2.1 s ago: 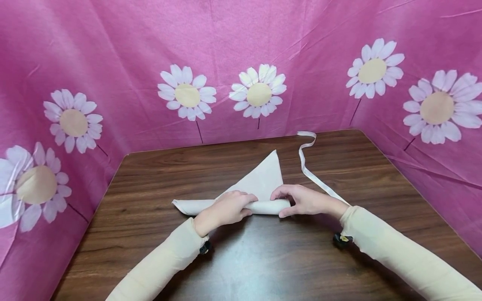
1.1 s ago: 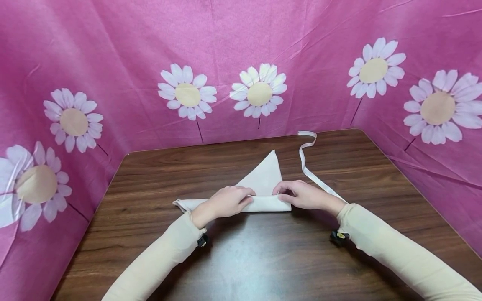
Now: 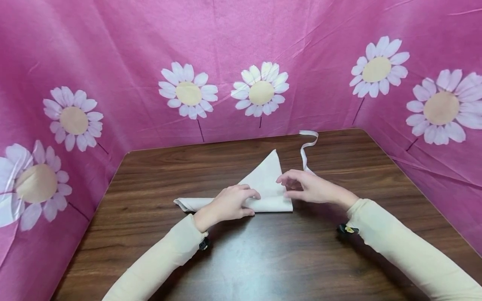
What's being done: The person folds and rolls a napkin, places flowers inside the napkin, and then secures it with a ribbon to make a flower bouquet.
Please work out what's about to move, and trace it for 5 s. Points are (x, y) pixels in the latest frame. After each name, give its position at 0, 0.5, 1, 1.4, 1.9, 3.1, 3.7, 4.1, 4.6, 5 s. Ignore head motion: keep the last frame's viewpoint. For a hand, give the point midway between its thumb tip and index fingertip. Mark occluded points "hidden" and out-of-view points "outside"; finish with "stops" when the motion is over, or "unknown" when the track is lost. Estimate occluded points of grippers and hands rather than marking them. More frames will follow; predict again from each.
white cloth napkin: (258, 199) (257, 200) (254, 201) (254, 200) (252, 203) (244, 198) stops
left hand: (262, 208) (262, 202) (266, 208) (264, 205) (262, 207) (264, 197) (264, 201) (264, 200) (264, 198) (264, 196)
right hand: (287, 191) (282, 207) (282, 200) (282, 189) (281, 197) (281, 196) (282, 193) (283, 190) (281, 203) (280, 196)

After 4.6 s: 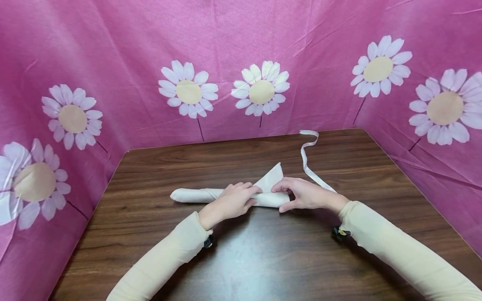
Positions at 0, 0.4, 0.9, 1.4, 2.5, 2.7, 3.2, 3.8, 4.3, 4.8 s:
right hand: (281, 203) (280, 196) (280, 193) (281, 200) (283, 190) (284, 189) (283, 191) (279, 196) (282, 186) (281, 186)

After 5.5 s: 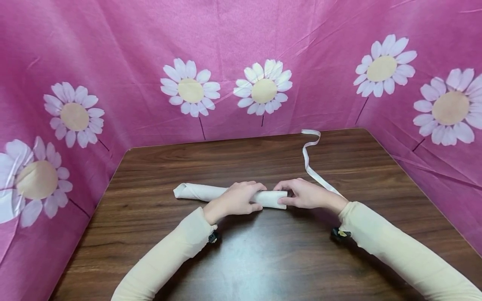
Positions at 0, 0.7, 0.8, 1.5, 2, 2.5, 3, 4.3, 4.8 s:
left hand: (270, 201) (270, 198) (271, 198) (270, 194) (265, 197) (261, 200) (261, 200) (226, 202) (229, 199)
right hand: (282, 201) (280, 202) (280, 202) (284, 192) (283, 194) (283, 201) (284, 202) (251, 191) (252, 191)

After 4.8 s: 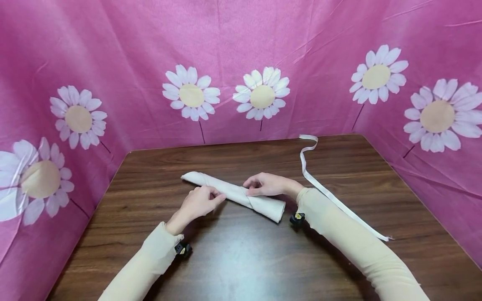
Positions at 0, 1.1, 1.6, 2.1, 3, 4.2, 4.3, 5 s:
white cloth napkin: (235, 194) (254, 195) stops
left hand: (227, 201) (252, 184) (253, 183) (252, 185) stops
right hand: (249, 193) (266, 196) (263, 180) (261, 180) (260, 181) (297, 172) (307, 172) (327, 190)

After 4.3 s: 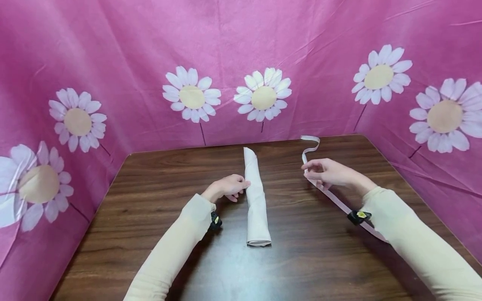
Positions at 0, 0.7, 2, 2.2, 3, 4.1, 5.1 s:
white ribbon: (327, 192) (327, 192) (327, 197) (326, 197) (310, 188) (278, 162) (255, 148)
left hand: (251, 188) (252, 188) (252, 189) (252, 189) (252, 188) (243, 177) (263, 163)
right hand: (310, 174) (330, 192) (327, 196) (324, 194) (304, 184) (286, 161) (267, 139)

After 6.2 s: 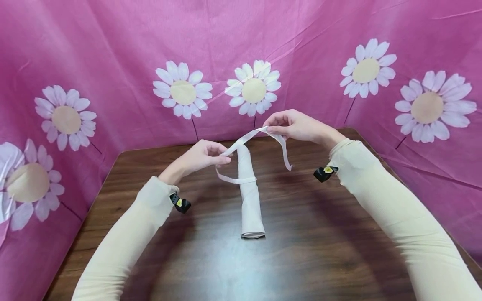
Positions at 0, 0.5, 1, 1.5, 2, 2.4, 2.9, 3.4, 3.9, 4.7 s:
white ribbon: (242, 140) (241, 137) (242, 145) (241, 157) (241, 160) (240, 160) (241, 160) (241, 161) (240, 161) (238, 152)
left hand: (234, 160) (223, 149) (220, 153) (218, 164) (220, 167) (217, 169) (218, 167) (214, 163) (211, 164) (209, 154)
right hand: (271, 131) (273, 134) (273, 143) (272, 154) (272, 158) (273, 158) (274, 158) (275, 162) (277, 162) (275, 153)

